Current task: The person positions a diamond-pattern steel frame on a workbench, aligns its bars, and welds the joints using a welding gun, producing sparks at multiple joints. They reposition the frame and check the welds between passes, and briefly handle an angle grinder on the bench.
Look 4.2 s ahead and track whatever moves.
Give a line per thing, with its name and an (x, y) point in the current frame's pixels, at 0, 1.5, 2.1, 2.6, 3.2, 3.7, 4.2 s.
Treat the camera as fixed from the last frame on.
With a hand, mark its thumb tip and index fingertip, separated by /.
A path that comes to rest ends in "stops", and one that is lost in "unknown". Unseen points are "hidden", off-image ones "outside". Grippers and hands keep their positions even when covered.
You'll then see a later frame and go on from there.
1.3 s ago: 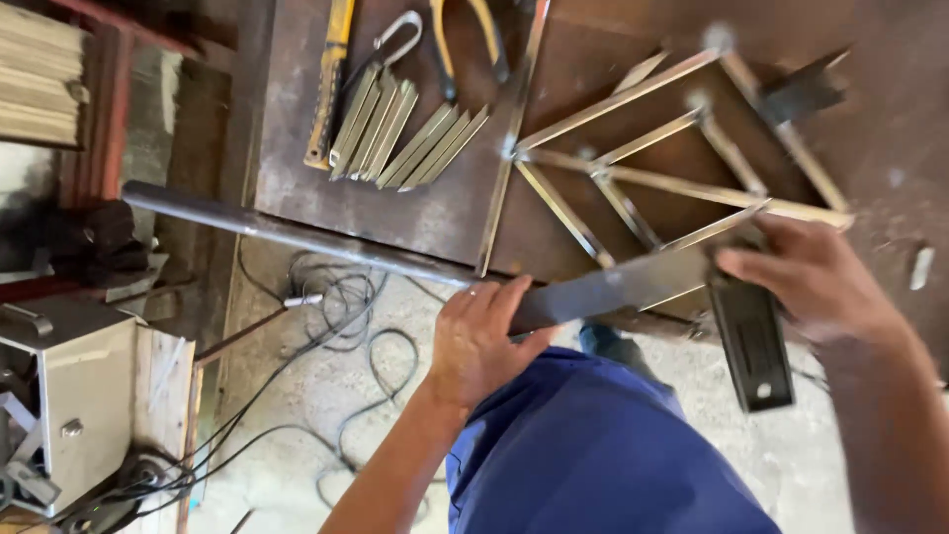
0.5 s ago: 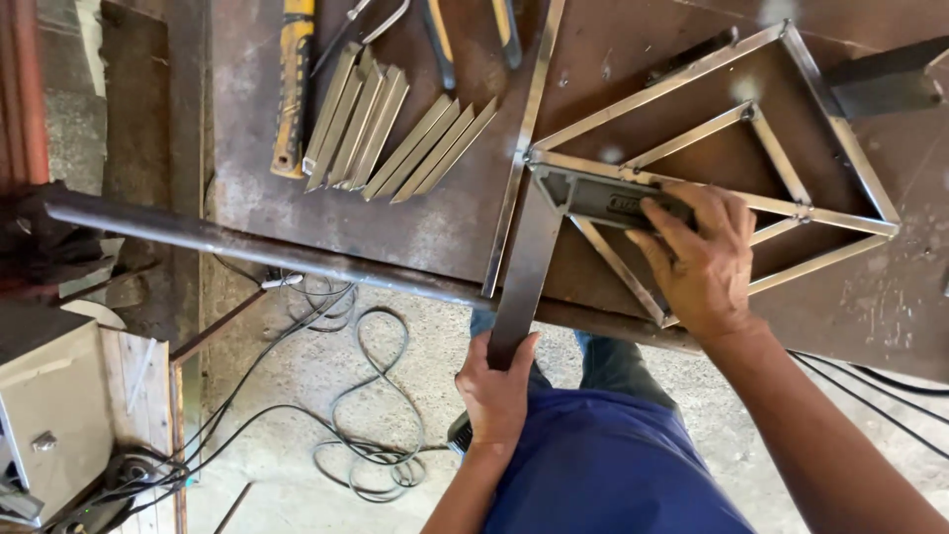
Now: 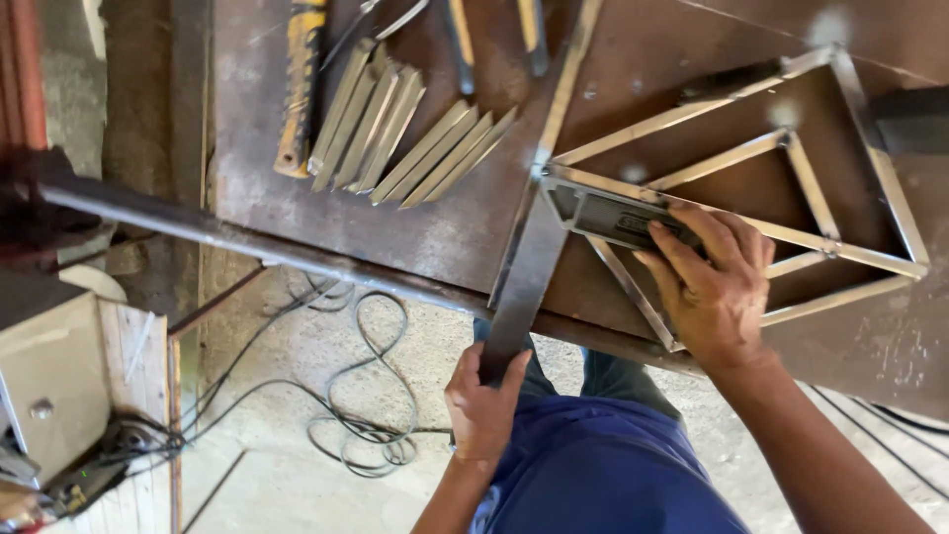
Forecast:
steel try square with black handle: (560, 212) (577, 222) outside outside outside hidden hidden
straight square steel bar: hidden hidden outside outside outside (792, 142) (730, 177)
left hand: (527, 356)/(494, 348) (528, 368)/(495, 352) (601, 371)/(589, 339) unknown
right hand: (644, 254)/(654, 229) (665, 274)/(701, 226) outside outside outside (947, 308)/outside (922, 323)/outside

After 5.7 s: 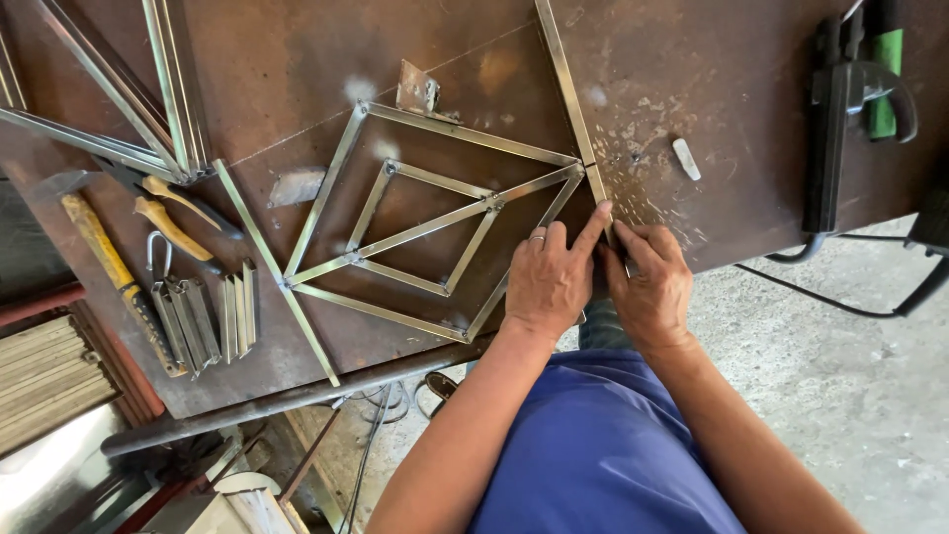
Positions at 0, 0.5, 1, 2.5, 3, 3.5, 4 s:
straight square steel bar: (589, 165) (588, 164) (595, 146) (584, 153) (585, 156) (585, 161) (604, 160)
left hand: (586, 248)/(610, 203) (580, 247)/(606, 202) (585, 241)/(620, 203) (631, 258)/(610, 209) stops
right hand: (604, 249)/(613, 224) (602, 247)/(611, 226) (628, 301)/(655, 277) (627, 304)/(640, 288) (624, 303)/(640, 281) (625, 307)/(635, 286) (634, 307)/(645, 285)

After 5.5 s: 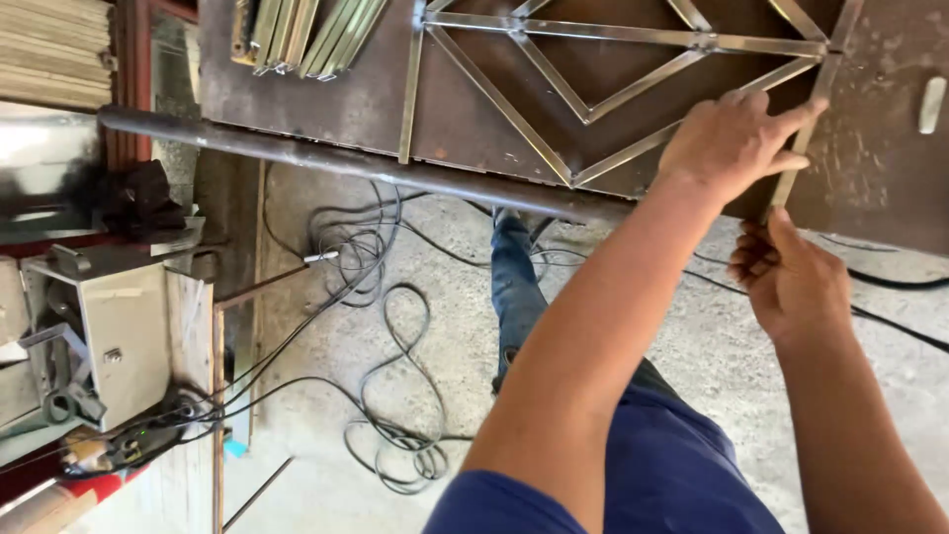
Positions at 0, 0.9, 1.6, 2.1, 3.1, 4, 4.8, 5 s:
double-diamond steel frame: (611, 33) (611, 33) (576, 25) (583, 15) outside stops
straight square steel bar: (832, 56) (813, 37) (813, 37) (813, 37) (794, 42) (803, 62) (802, 55) (799, 64)
left hand: (799, 166)/(820, 97) (491, 148)/(491, 131) (399, 134)/(389, 126) (402, 126)/(393, 124) (777, 145)/(756, 88) (747, 164)/(774, 108) (759, 163)/(794, 117) (750, 177)/(789, 121)
right hand: (781, 213)/(760, 226) (800, 219)/(818, 213) (672, 120)/(686, 141) (675, 121)/(682, 144) (742, 146)/(779, 120) (752, 181)/(805, 138) (745, 194)/(778, 164) (746, 195)/(776, 165)

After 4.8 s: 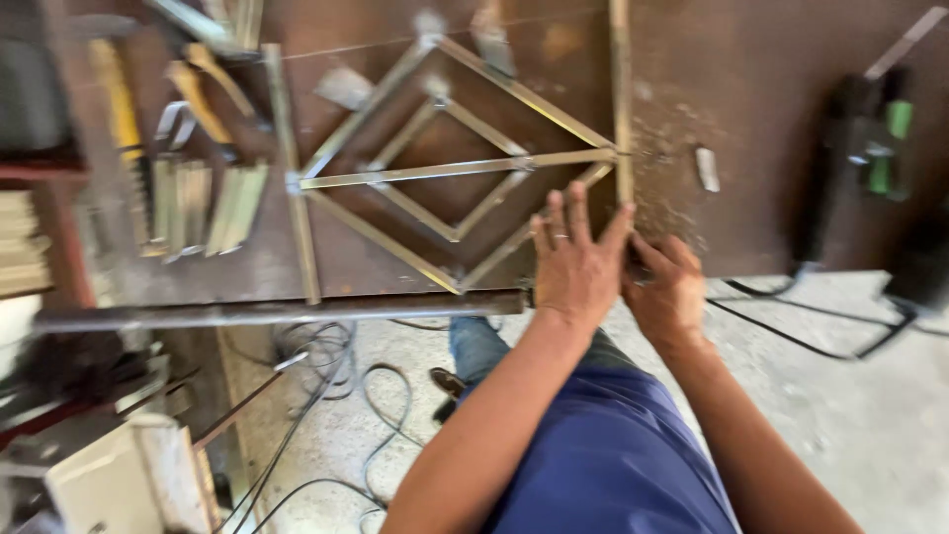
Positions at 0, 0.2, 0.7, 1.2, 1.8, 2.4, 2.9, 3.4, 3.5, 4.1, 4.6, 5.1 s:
straight square steel bar: (624, 153) (627, 156) (616, 151) (614, 153) (610, 154) (606, 150) (601, 154) stops
black welding electrode holder: (833, 171) (833, 171) (833, 171) (833, 171) (833, 171) (788, 182) (674, 238) (660, 241) stops
green marker with black cap: (891, 133) (891, 133) (891, 133) (891, 133) (891, 133) (814, 131) (746, 126) stops
left hand: (616, 242)/(629, 205) (616, 250)/(630, 204) (597, 248)/(619, 196) (599, 241)/(620, 191) (621, 231)/(616, 191) (615, 237)/(607, 195) (615, 235)/(606, 195) (607, 238)/(605, 195) (598, 242)/(604, 196) (591, 243)/(603, 194) (608, 236)/(603, 192) (577, 249)/(606, 192)
right hand: (617, 263)/(632, 237) (620, 262)/(633, 236) (609, 261)/(625, 229) (606, 258)/(620, 228) (637, 257)/(660, 228) (755, 254)/(817, 197) (680, 279)/(692, 236) (663, 281)/(676, 235) (662, 280)/(675, 234) (657, 280)/(671, 233) stops

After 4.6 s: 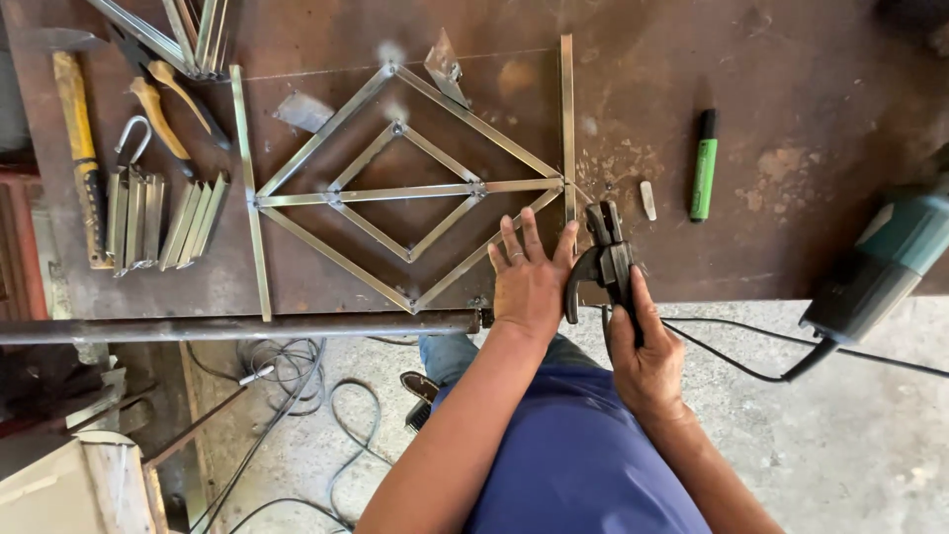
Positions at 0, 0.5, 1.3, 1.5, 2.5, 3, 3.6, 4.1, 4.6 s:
left hand: (576, 263)/(571, 220) (547, 274)/(573, 221) (573, 263)/(570, 218) (564, 270)/(569, 217) (580, 252)/(574, 212) stops

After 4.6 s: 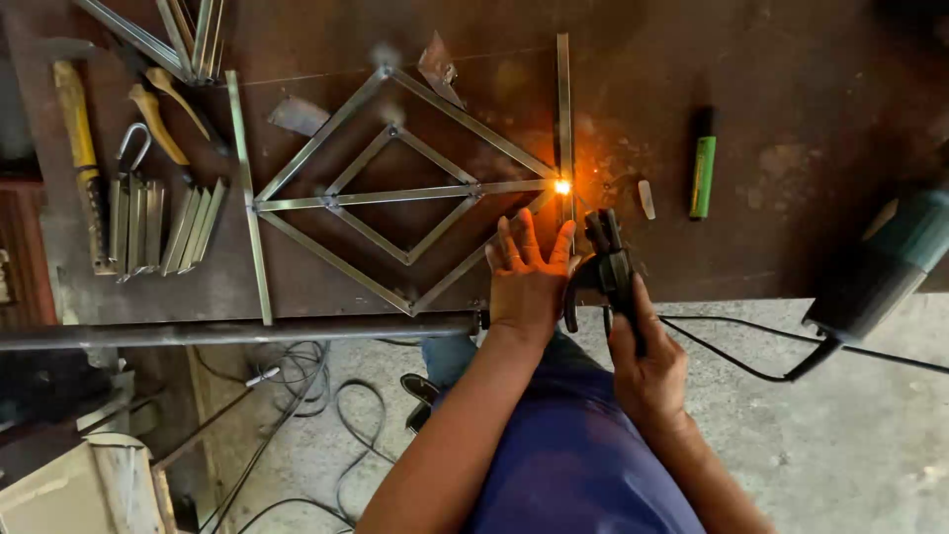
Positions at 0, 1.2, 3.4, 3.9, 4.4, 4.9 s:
double-diamond steel frame: (403, 194) (403, 194) (403, 194) (403, 194) (403, 194) (425, 148)
straight square steel bar: (565, 179) (567, 271) (567, 271) (567, 271) (567, 271) (622, 135)
black welding electrode holder: (615, 282) (773, 231) (792, 445) stops
left hand: (577, 258)/(570, 217) (562, 298)/(551, 258) unknown
right hand: (614, 323)/(631, 279) (738, 243)/(789, 199) unknown

